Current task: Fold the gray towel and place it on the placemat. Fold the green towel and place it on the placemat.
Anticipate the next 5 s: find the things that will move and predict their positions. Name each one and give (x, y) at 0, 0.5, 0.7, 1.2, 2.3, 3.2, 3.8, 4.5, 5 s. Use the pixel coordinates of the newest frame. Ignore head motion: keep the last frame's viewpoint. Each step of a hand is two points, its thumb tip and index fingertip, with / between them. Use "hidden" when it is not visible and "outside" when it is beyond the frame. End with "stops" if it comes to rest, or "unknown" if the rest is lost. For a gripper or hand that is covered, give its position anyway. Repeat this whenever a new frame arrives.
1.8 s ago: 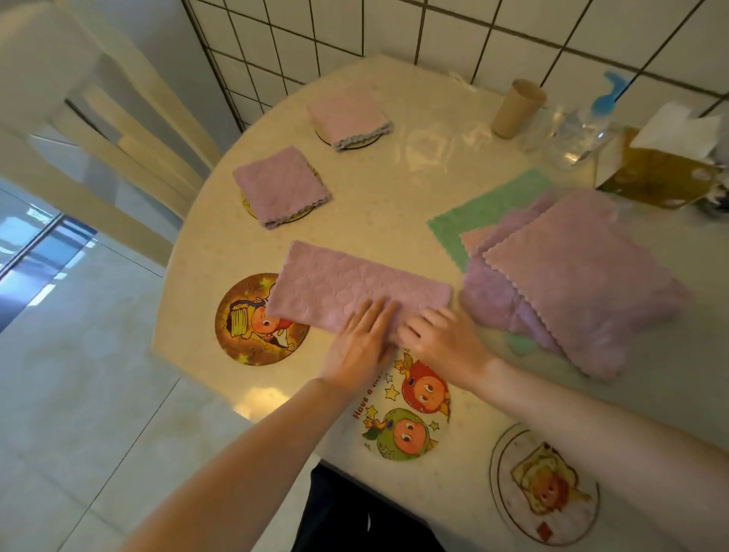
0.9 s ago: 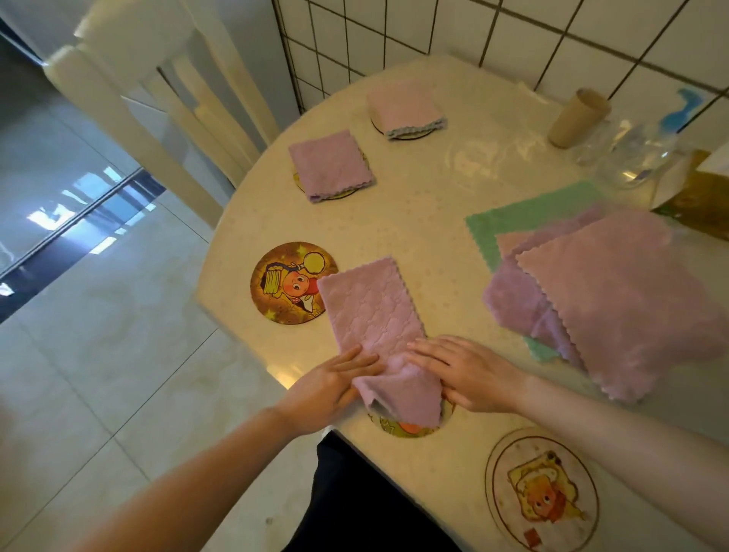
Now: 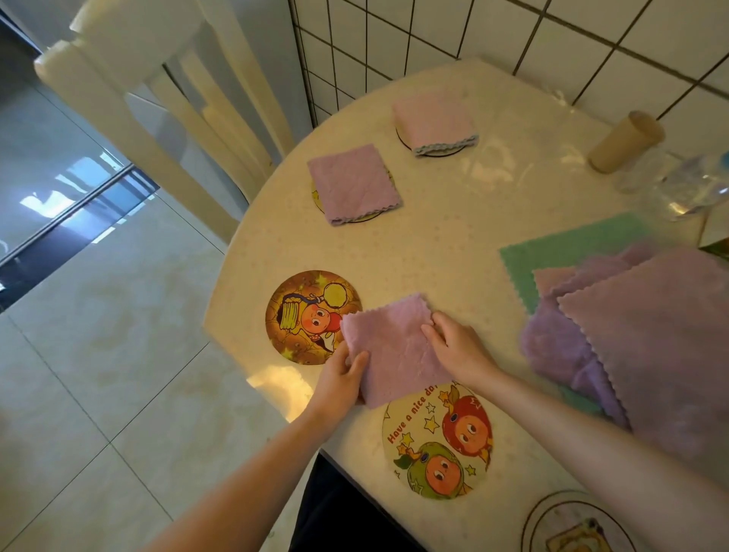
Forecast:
purple-pink and gray towel: (394, 349) (391, 348) (390, 348) (390, 348) (310, 312) (315, 309) (311, 314) stops
green and pink towel: (661, 341) (661, 341) (661, 341) (661, 341) (661, 341) (661, 341) (647, 332) (645, 313) (668, 248)
left hand: (364, 349)/(374, 342) (350, 337)/(346, 348) (374, 369)/(364, 335) (375, 381)/(348, 348) (284, 312)/(279, 316) (343, 321)/(343, 291) (591, 417)/(617, 389) (622, 331)/(629, 312) (656, 184)/(664, 182)
right hand: (425, 326)/(433, 342) (422, 314)/(430, 319) (421, 327)/(419, 290) (429, 332)/(443, 307) (348, 292)/(351, 290) (439, 317)/(441, 290) (636, 469)/(670, 452) outside outside

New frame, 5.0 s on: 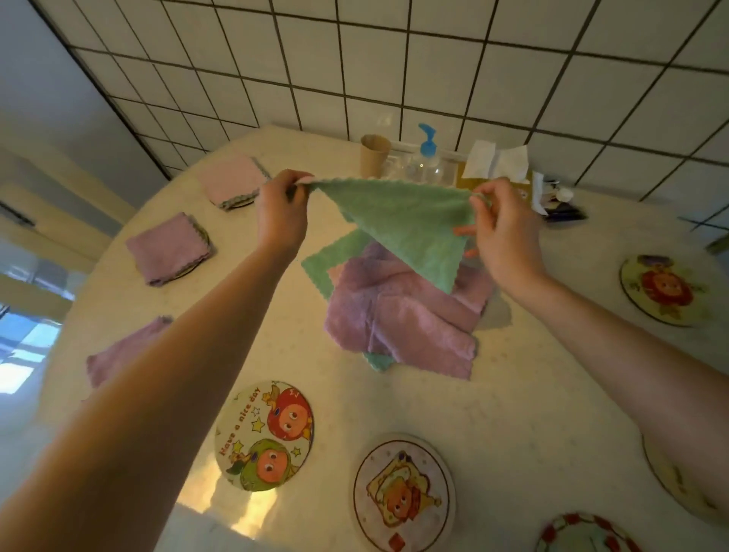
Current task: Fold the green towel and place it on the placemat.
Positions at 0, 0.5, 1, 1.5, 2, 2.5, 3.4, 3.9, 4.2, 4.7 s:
green and pink towel: (404, 222) (307, 324) (301, 440) (298, 413) (306, 400) (307, 400) (302, 398) (303, 396) (301, 404) (294, 467)
left hand: (302, 186)/(313, 183) (172, 379)/(178, 358) outside (189, 437)/(178, 441) (210, 380)/(206, 391) (214, 378)/(210, 384) (231, 503)/(238, 451) (217, 474)/(222, 447) (326, 488)/(328, 440) outside/(290, 526)
right hand: (474, 194)/(473, 198) (362, 358)/(363, 356) (387, 542)/(363, 528) (364, 419)/(361, 412) (366, 363)/(367, 364) (363, 366)/(367, 364) (366, 472)/(342, 445) (378, 443)/(354, 439) (341, 472)/(327, 469) (375, 488)/(313, 478)

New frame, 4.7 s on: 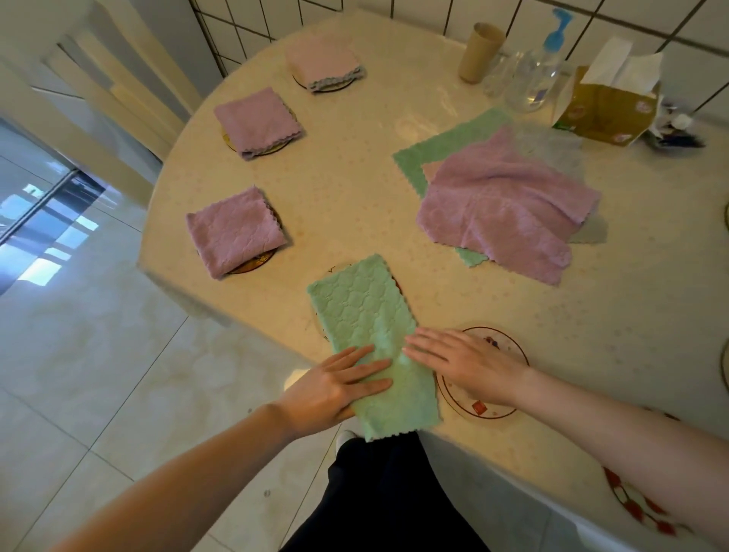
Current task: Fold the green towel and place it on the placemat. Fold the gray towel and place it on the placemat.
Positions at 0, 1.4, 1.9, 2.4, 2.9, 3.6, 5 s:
green and pink towel: (374, 344) (357, 300) (353, 301) (352, 302) (344, 273) (351, 306) (392, 304)
left hand: (372, 401)/(391, 377) (331, 304)/(313, 279) (354, 332)/(304, 304) (352, 324)/(338, 337) (321, 286)/(327, 288) (332, 320)/(312, 287) (487, 220)/(491, 204)
right hand: (470, 359)/(411, 343) (382, 270)/(392, 275) (387, 284)/(407, 278) (379, 280)/(380, 286) (374, 256)/(366, 253) (385, 290)/(392, 266) (613, 180)/(609, 185)

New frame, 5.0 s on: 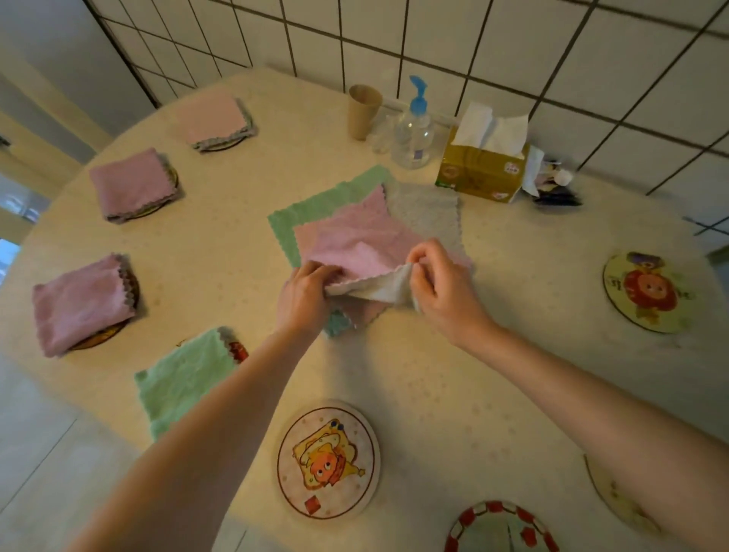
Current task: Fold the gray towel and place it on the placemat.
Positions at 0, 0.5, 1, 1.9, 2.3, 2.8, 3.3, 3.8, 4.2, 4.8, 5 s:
gray and purple-pink towel: (367, 259) (426, 232) (437, 416) (431, 396) (431, 392) (431, 389) (431, 389) (434, 390) (435, 391) (450, 479) (448, 477)
left hand: (331, 293)/(340, 274) (314, 218)/(330, 193) (358, 482)/(371, 449) (367, 350)/(361, 358) (366, 341)/(360, 349) (361, 334)/(349, 337) (432, 485)/(437, 430) (391, 467)/(378, 412) (407, 463)/(407, 408) outside/(454, 493) (434, 541)/(454, 498)
right hand: (411, 265)/(413, 269) (550, 207)/(539, 204) (542, 504)/(529, 492) (521, 380)/(526, 381) (520, 372)/(524, 378) (528, 364)/(531, 370) (479, 481)/(455, 441) (511, 467)/(493, 445) (518, 461)/(500, 452) (531, 526)/(478, 501) (532, 528)/(477, 500)

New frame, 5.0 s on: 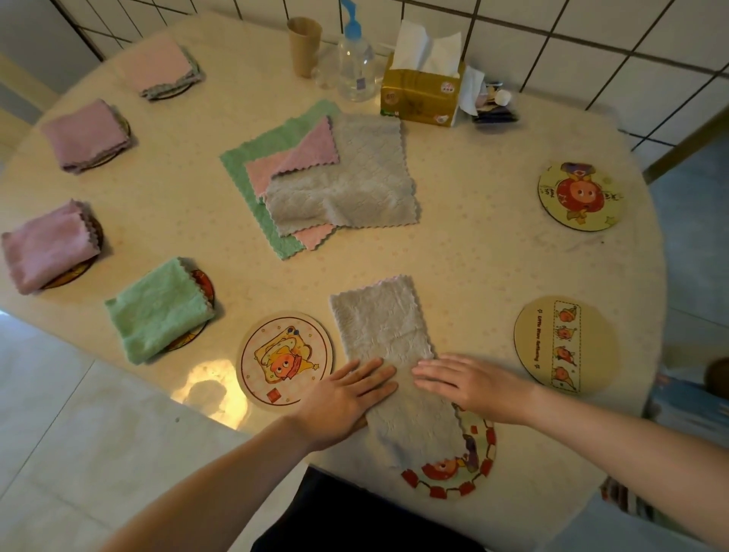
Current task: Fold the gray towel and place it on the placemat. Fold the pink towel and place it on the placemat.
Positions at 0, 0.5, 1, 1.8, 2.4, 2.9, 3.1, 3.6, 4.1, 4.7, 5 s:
gray and purple-pink towel: (396, 370) (377, 320) (380, 329) (381, 328) (380, 328) (371, 323) (311, 343) (285, 361) (279, 358) stops
left hand: (377, 412)/(396, 378) (358, 335)/(370, 362) (359, 347)/(357, 360) (361, 353)/(358, 315) (354, 360)/(337, 334) (333, 326)/(328, 333) (273, 354)/(270, 357) (242, 371)/(230, 372) (262, 242)/(257, 224) (323, 227)/(316, 212) (336, 211)/(315, 202)
right hand: (465, 399)/(416, 379) (407, 345)/(401, 327) (408, 311)/(419, 327) (401, 291)/(411, 287) (410, 313)/(418, 310) (384, 299)/(391, 304) (332, 324)/(335, 325) (305, 335)/(317, 334) (346, 209)/(347, 211) (351, 219)/(344, 208) (345, 182)/(348, 189)

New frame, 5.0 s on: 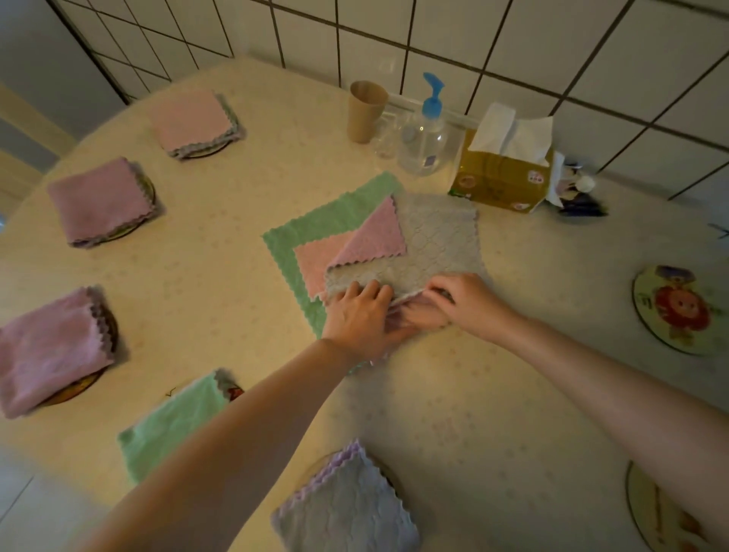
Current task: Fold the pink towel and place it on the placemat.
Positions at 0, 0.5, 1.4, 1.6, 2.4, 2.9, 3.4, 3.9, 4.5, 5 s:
purple-pink and gray towel: (410, 250) (415, 237) (513, 458) (530, 489) (506, 445) (503, 439) (511, 446) (510, 444) (507, 438) (545, 496)
left hand: (415, 329)/(382, 306) (349, 247)/(353, 241) outside outside (453, 446)/(455, 460) (450, 435)/(443, 439) outside/(548, 520) outside/(466, 529) outside/(483, 510) outside
right hand: (425, 291)/(426, 296) (476, 265)/(478, 267) outside/(650, 551) outside (633, 433)/(622, 427) (611, 416)/(609, 413) outside/(573, 517) outside/(622, 513) (651, 525)/(632, 517) outside

